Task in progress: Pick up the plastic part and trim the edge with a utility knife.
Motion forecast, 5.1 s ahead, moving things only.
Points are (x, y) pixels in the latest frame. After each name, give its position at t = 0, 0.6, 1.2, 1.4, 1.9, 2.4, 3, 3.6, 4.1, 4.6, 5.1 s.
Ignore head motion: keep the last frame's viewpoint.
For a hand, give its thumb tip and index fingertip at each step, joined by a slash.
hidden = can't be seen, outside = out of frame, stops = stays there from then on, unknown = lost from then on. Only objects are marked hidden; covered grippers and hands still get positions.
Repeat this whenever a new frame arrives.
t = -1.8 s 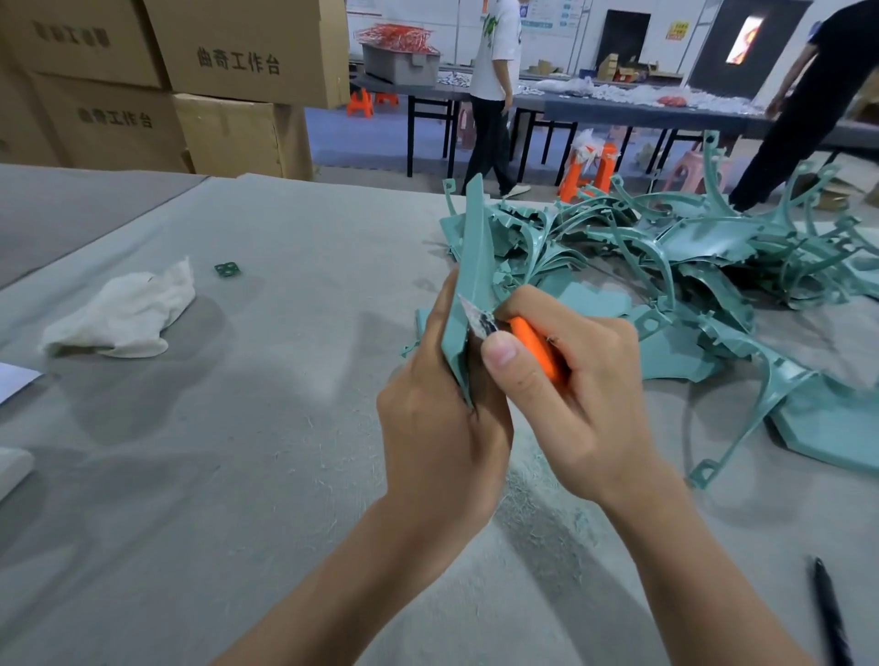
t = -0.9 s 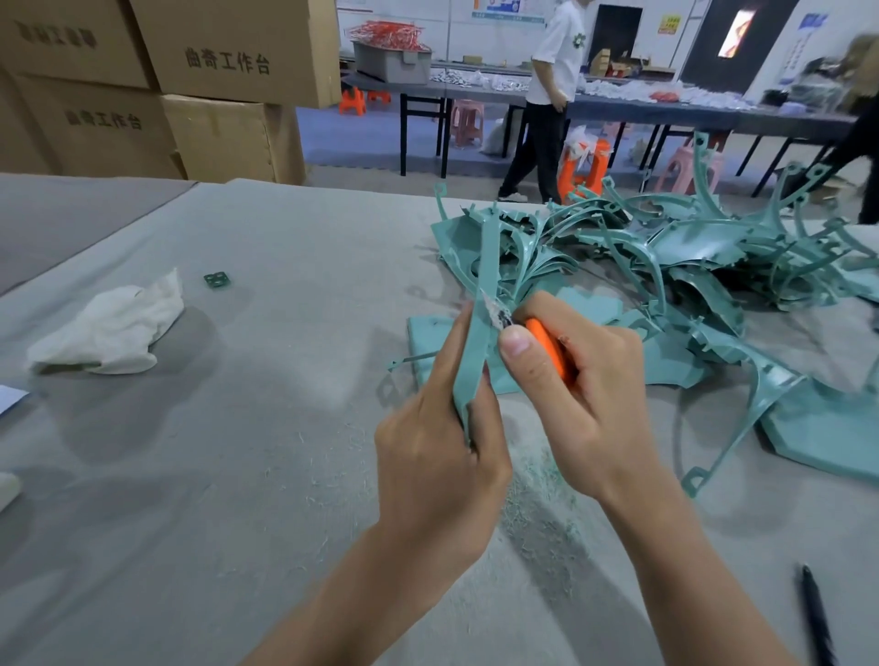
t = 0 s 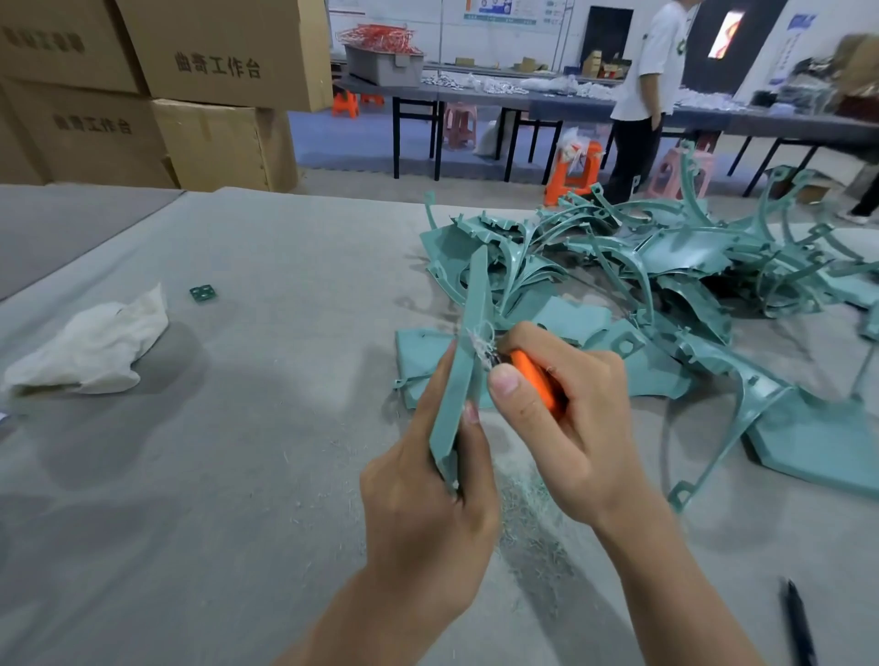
teal plastic panel with curved arm: (464, 357) (510, 388) (494, 375) (490, 372) (520, 393) (448, 339) (393, 307) (388, 305) (386, 312) (480, 379) (444, 337)
orange and black utility knife: (536, 382) (574, 350) (563, 361) (561, 371) (595, 346) (657, 394) (587, 433) (587, 419) (645, 390) (681, 374) (716, 372)
left hand: (463, 393)/(451, 339) (495, 411)/(480, 362) (492, 412)/(475, 360) (488, 416)/(479, 357) (501, 422)/(486, 375) (421, 358)/(416, 349) (345, 309)/(349, 304) (340, 305)/(343, 294) (320, 297)/(327, 285) (435, 357)/(457, 334) (393, 320)/(414, 308)
right hand: (493, 349)/(515, 396) (539, 317)/(553, 377) (530, 326)/(552, 383) (527, 336)/(539, 386) (565, 311)/(573, 371) (625, 300)/(598, 375) (536, 325)/(522, 406) (494, 413)/(515, 387) (558, 323)/(578, 350) (599, 309)/(594, 313) (639, 286)/(629, 283)

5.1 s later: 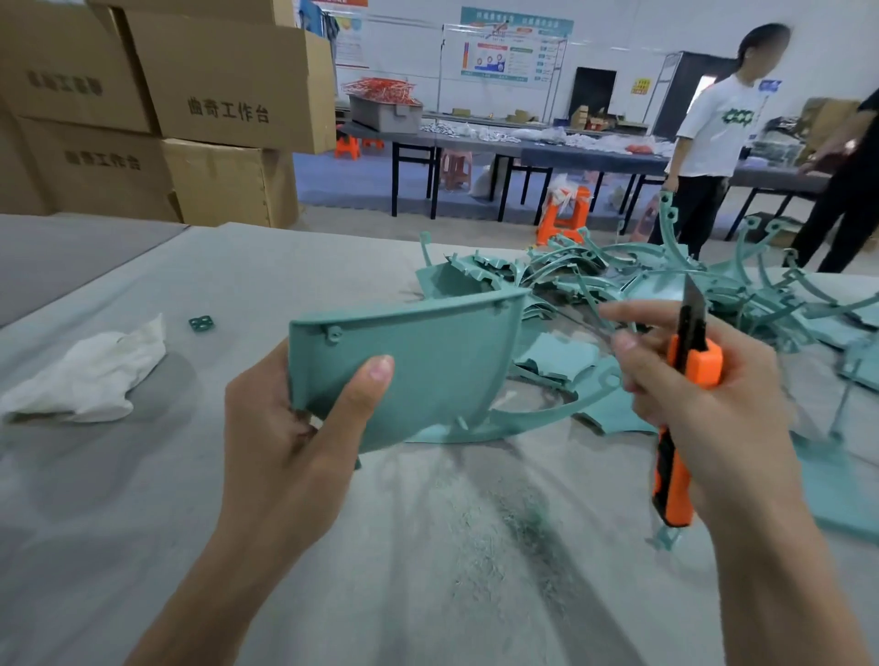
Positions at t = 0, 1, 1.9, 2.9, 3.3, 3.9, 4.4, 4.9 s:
teal plastic panel with curved arm: (433, 368) (456, 400) (391, 328) (443, 330) (373, 356) (316, 302) (369, 317) (459, 306)
orange and black utility knife: (684, 405) (619, 405) (620, 441) (673, 420) (593, 383) (530, 405) (671, 418) (564, 436)
left hand: (387, 352)/(406, 341) (440, 384)/(450, 385) (318, 336)/(316, 322) (359, 367)/(361, 339) (238, 290)/(300, 296) (375, 349)/(395, 383) (392, 368)/(373, 408) (423, 375)/(444, 399)
right hand: (613, 325)/(604, 322) (534, 355)/(545, 352) (540, 378)/(540, 355) (613, 343)/(619, 340) (543, 367)/(548, 374) (484, 380)/(509, 399) (611, 328)/(620, 323) (521, 360)/(533, 391)

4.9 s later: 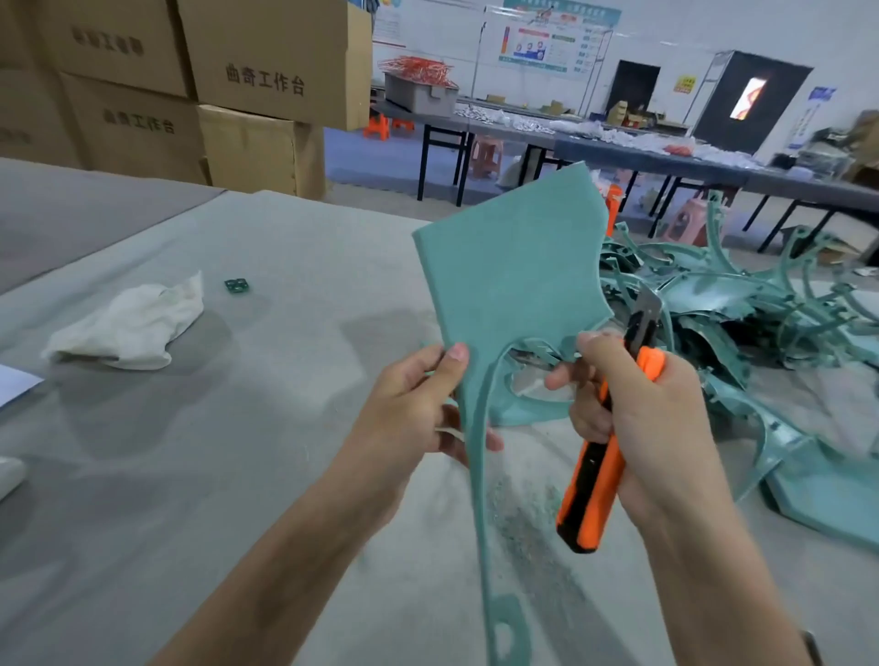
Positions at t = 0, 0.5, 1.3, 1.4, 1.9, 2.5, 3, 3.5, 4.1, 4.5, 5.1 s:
teal plastic panel with curved arm: (515, 282) (449, 246) (481, 241) (480, 245) (476, 252) (473, 238) (522, 259) (483, 258) (464, 256) (477, 258) (477, 276)
orange and black utility knife: (614, 423) (555, 417) (531, 390) (531, 391) (540, 385) (577, 396) (566, 424) (570, 408) (516, 399) stops
left hand: (473, 348)/(489, 375) (421, 331)/(431, 364) (426, 312)/(430, 390) (428, 317)/(426, 393) (427, 324)/(430, 384) (423, 308)/(432, 375) (465, 338)/(438, 377) (441, 320)/(423, 373) (412, 305)/(424, 366) (423, 314)/(453, 368) (427, 330)/(444, 385)
right hand: (573, 342)/(586, 374) (498, 394)/(522, 380) (484, 379)/(483, 339) (483, 379)/(483, 339) (486, 370)/(492, 338) (494, 371)/(485, 371) (488, 372)/(496, 386) (507, 368)/(509, 394) (462, 372)/(499, 415) (471, 364)/(490, 395) (471, 365)/(495, 402)

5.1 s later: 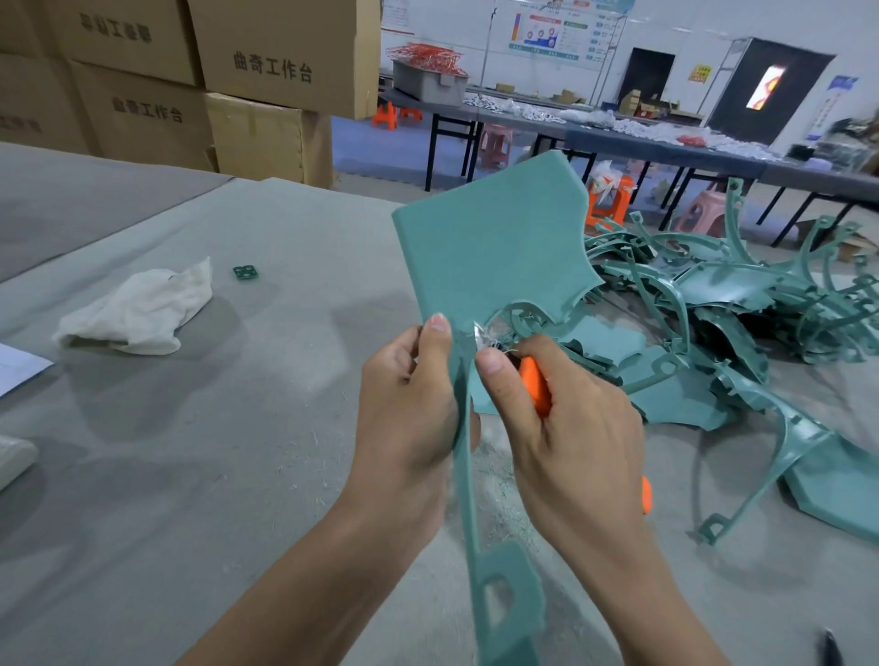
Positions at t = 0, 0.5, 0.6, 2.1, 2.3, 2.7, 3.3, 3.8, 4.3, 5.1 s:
teal plastic panel with curved arm: (494, 258) (482, 239) (486, 235) (548, 256) (566, 280) (583, 268) (560, 267) (490, 267) (499, 289) (394, 251)
orange and black utility knife: (536, 387) (553, 379) (567, 381) (631, 382) (609, 405) (636, 397) (635, 383) (617, 418) (548, 432) (460, 437)
left hand: (441, 314)/(459, 371) (430, 301)/(455, 353) (429, 295)/(457, 347) (488, 323)/(477, 371) (510, 342)/(502, 383) (506, 345)/(494, 390) (485, 332)/(470, 382) (433, 311)/(426, 373) (449, 329)/(458, 379) (354, 299)/(378, 348)
right hand: (489, 349)/(512, 389) (501, 345)/(524, 396) (499, 348)/(527, 395) (540, 331)/(561, 351) (515, 357)/(543, 352) (576, 337)/(571, 340) (569, 322)/(579, 360) (540, 358)/(524, 403) (468, 383)/(504, 443) (463, 384)/(499, 454)

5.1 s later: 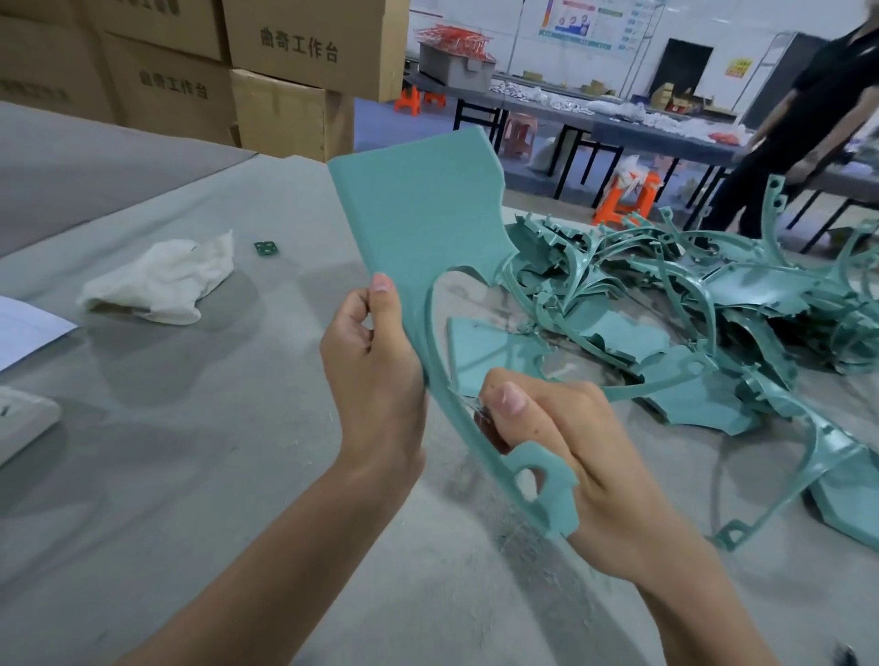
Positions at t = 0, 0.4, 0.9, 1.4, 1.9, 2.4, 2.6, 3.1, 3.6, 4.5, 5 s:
teal plastic panel with curved arm: (423, 227) (391, 190) (391, 201) (412, 211) (434, 227) (459, 242) (473, 249) (487, 262) (504, 266) (530, 282) (469, 218)
orange and black utility knife: (488, 419) (472, 429) (489, 443) (487, 427) (491, 414) (499, 402) (507, 396) (513, 385) (550, 387) (548, 365) (543, 392)
left hand: (379, 275)/(402, 327) (359, 275)/(388, 324) (355, 274)/(381, 321) (381, 281)/(396, 333) (394, 288)/(420, 334) (411, 302)/(441, 344) (426, 310)/(454, 358) (436, 316)/(466, 379) (453, 319)/(473, 377) (470, 330)/(494, 396) (412, 266)/(428, 328)
right hand: (495, 364)/(526, 440) (471, 380)/(511, 452) (482, 399)/(531, 464) (481, 385)/(518, 450) (494, 370)/(527, 434) (506, 361)/(533, 430) (516, 358)/(541, 424) (528, 352)/(542, 414) (560, 339)/(558, 409) (569, 344)/(554, 398) (536, 334)/(510, 389)

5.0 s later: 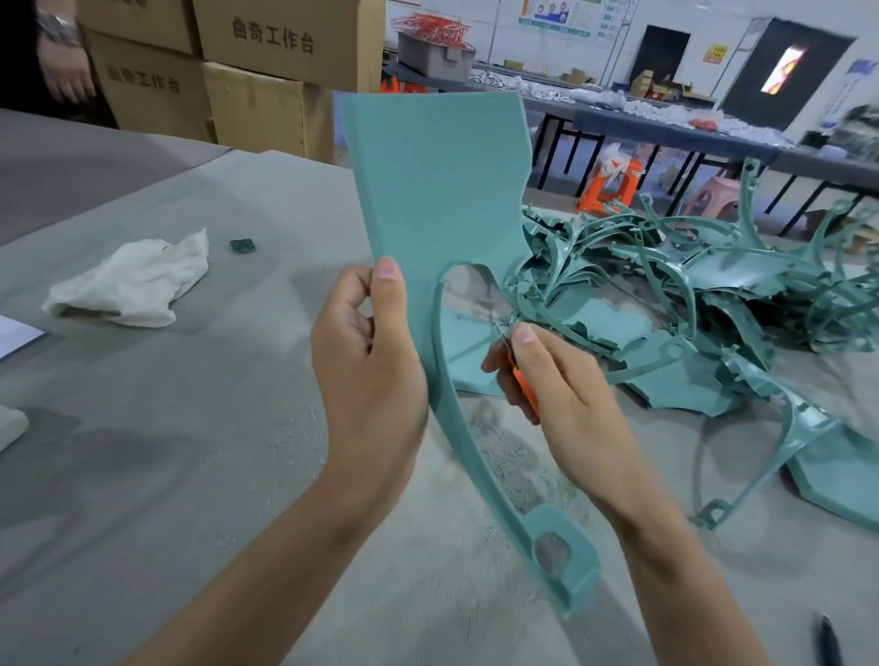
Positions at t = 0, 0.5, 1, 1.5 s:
teal plastic panel with curved arm: (439, 206) (437, 205) (472, 196) (550, 259)
orange and black utility knife: (523, 382) (576, 379) (643, 364) (640, 402)
left hand: (383, 258)/(401, 321) (382, 254)/(405, 318) (405, 262)/(416, 323) (504, 324)/(515, 346)
right hand: (513, 324)/(490, 381) (497, 392)/(548, 394) (577, 353)/(568, 327) (589, 312)/(633, 347)

